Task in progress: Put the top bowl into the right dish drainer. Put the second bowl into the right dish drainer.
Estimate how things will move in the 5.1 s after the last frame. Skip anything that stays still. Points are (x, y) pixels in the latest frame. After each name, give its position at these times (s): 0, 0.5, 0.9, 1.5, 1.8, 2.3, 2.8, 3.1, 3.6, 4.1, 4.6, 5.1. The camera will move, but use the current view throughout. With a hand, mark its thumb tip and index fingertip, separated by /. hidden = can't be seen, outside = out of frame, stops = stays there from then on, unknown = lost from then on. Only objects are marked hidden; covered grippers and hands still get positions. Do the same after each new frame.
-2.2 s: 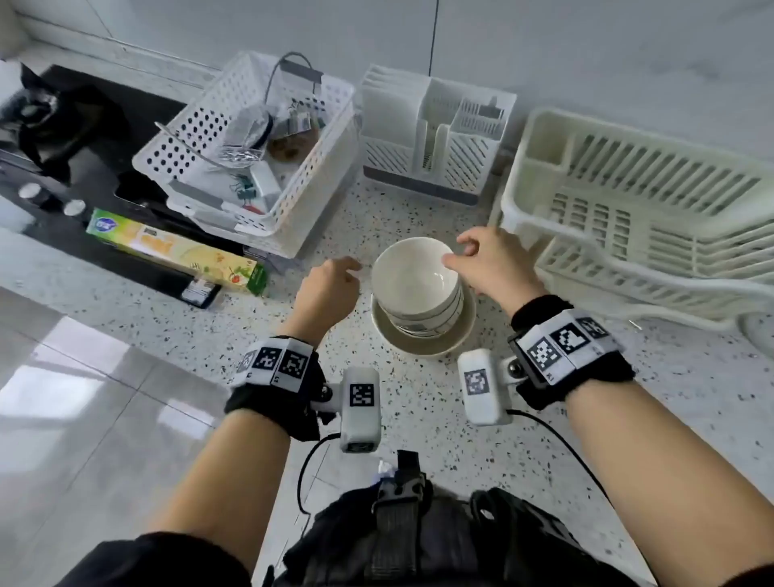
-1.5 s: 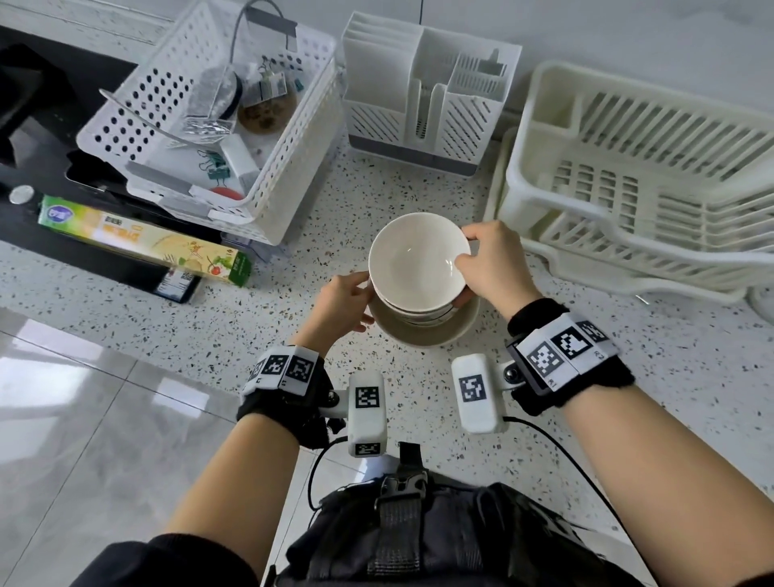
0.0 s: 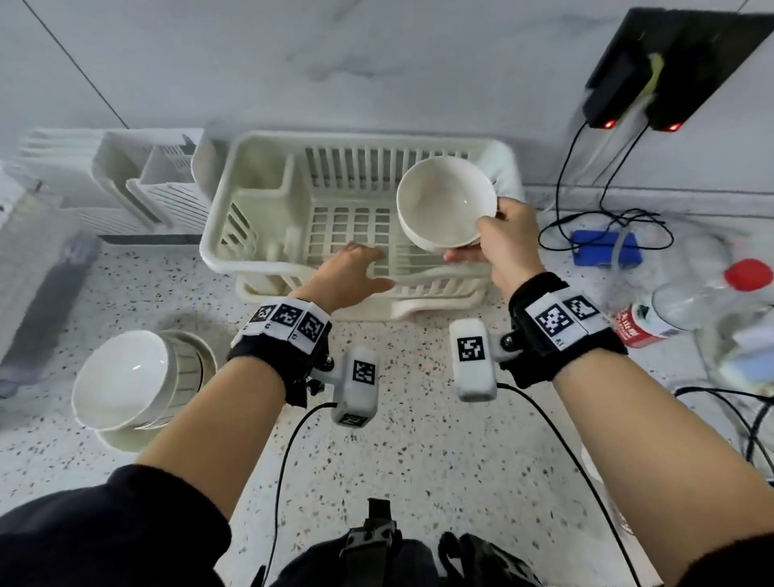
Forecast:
small plain white bowl: (445, 203) (432, 208) (432, 206) (429, 204) (433, 204) (423, 214) stops
white bowl with green print: (123, 381) (123, 381) (123, 381) (123, 381) (123, 381) (123, 381) (123, 381) (123, 381) (123, 378) (128, 378) (115, 387) (208, 339)
left hand: (393, 283)/(386, 252) (397, 301)/(393, 265) (396, 300)/(390, 265) (395, 300)/(389, 264) (395, 300)/(390, 264) (391, 294)/(389, 255) (313, 348)/(304, 309) (164, 384)/(168, 348) (83, 428)/(89, 395) (111, 431)/(112, 393) (102, 419)/(104, 386) (138, 368)/(147, 333)
right hand: (482, 232)/(470, 212) (461, 218)/(470, 200) (452, 222)/(468, 202) (428, 238)/(431, 230) (428, 235)/(445, 222) (432, 213)/(427, 207) (328, 307)/(325, 291) (201, 409)/(204, 369) (132, 386)/(159, 350) (165, 376)/(159, 339) (148, 387)/(136, 351) (252, 359)/(242, 303)

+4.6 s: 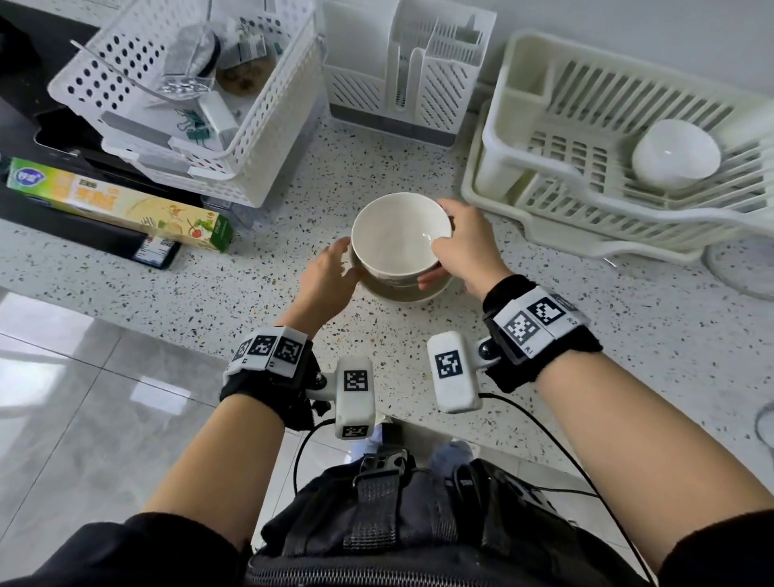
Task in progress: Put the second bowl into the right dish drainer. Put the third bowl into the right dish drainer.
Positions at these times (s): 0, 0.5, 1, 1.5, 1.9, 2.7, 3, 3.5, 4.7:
white bowl with green print: (400, 237) (532, 208) (745, 194) (749, 131) (705, 138) (679, 143) (676, 145) (686, 139) (693, 142)
left hand: (363, 265)/(358, 239) (446, 221)/(452, 194) (640, 220)/(643, 192) (638, 217)/(642, 186) (622, 232)/(621, 196) (619, 234)/(618, 203) (619, 234)/(618, 203) (619, 228)/(625, 198) (375, 250)/(381, 219)
right hand: (439, 243)/(423, 210) (577, 237)/(575, 184) outside outside (751, 148)/(747, 123) (717, 164)/(711, 139) (714, 167)/(708, 143) (717, 161)/(716, 146) (453, 229)/(451, 212)

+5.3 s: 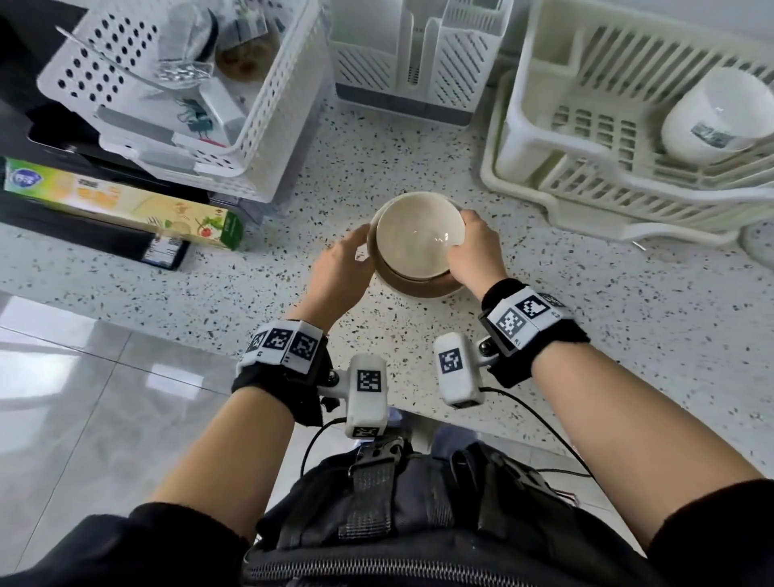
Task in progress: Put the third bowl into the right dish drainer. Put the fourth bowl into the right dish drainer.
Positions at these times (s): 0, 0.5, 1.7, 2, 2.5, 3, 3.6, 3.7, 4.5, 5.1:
cream bowl with grid pattern: (418, 236) (442, 227) outside outside (759, 93) (747, 97) (744, 97) (744, 97) (746, 93) (772, 96)
left hand: (379, 254)/(384, 226) (377, 246)/(389, 220) (682, 216)/(685, 176) (660, 206)/(664, 170) (646, 211)/(645, 190) (645, 209)/(650, 192) (644, 209)/(648, 193) (643, 208)/(647, 192) (651, 205)/(657, 187) (598, 233)/(606, 206)
right hand: (454, 247)/(457, 216) (483, 251)/(473, 211) outside outside outside outside outside outside outside (750, 155)/(718, 159)

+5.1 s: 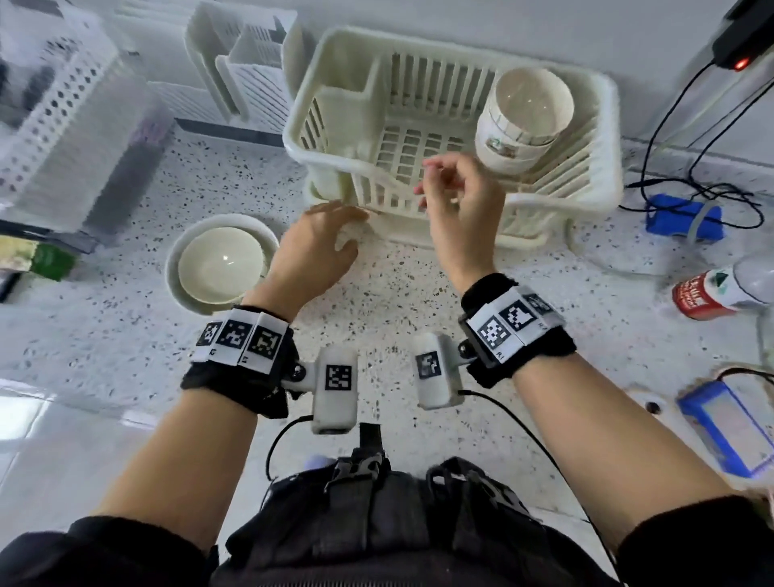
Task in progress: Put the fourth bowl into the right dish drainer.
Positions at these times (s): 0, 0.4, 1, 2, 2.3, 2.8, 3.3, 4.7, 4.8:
cream bowl with grid pattern: (223, 264) (223, 264) (230, 268) (518, 185) (574, 128) (553, 86) (539, 95) stops
left hand: (354, 243)/(365, 217) (181, 275)/(182, 236) (165, 271)/(179, 270) (430, 208)/(435, 177) (464, 211)/(467, 175) (463, 223)/(470, 180) (455, 217)/(471, 185) (411, 235)/(416, 202) (373, 239)/(379, 206)
right hand: (433, 163)/(423, 168) (252, 246)/(253, 236) (253, 265)/(260, 244) (554, 218)/(550, 177) (605, 177)/(608, 139) (587, 124)/(579, 94) (573, 126)/(559, 106) (473, 166)/(459, 169) (426, 185)/(417, 182)

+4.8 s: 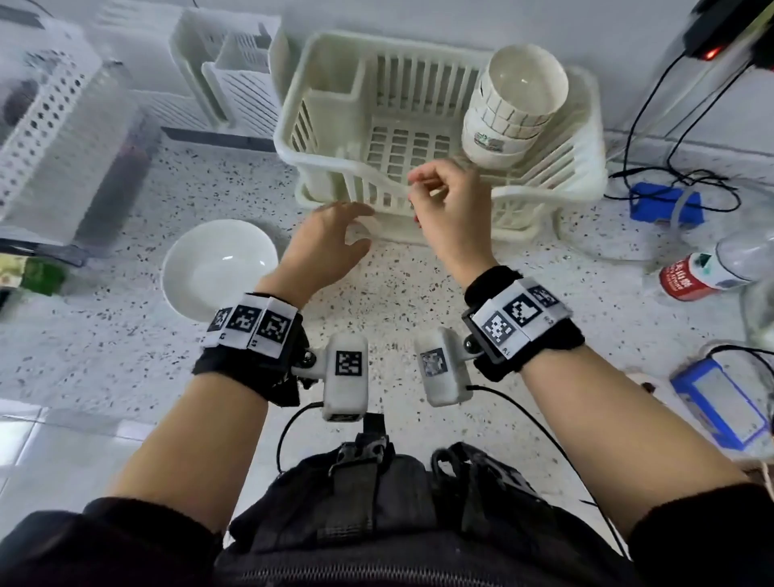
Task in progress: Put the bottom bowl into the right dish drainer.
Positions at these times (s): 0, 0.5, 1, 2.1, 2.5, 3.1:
large white bowl: (219, 270) (221, 269) (230, 272) (443, 121) (427, 104) (410, 117)
left hand: (367, 237)/(371, 205) (128, 296)/(128, 259) (190, 332)/(157, 281) (356, 156)/(363, 138) (378, 148)/(368, 153) (374, 158)/(369, 153)
right hand: (417, 181)/(407, 179) (250, 280)/(277, 261) (271, 294)/(272, 273) (483, 171)/(480, 148) (455, 151)/(458, 131) (431, 157)/(431, 146)

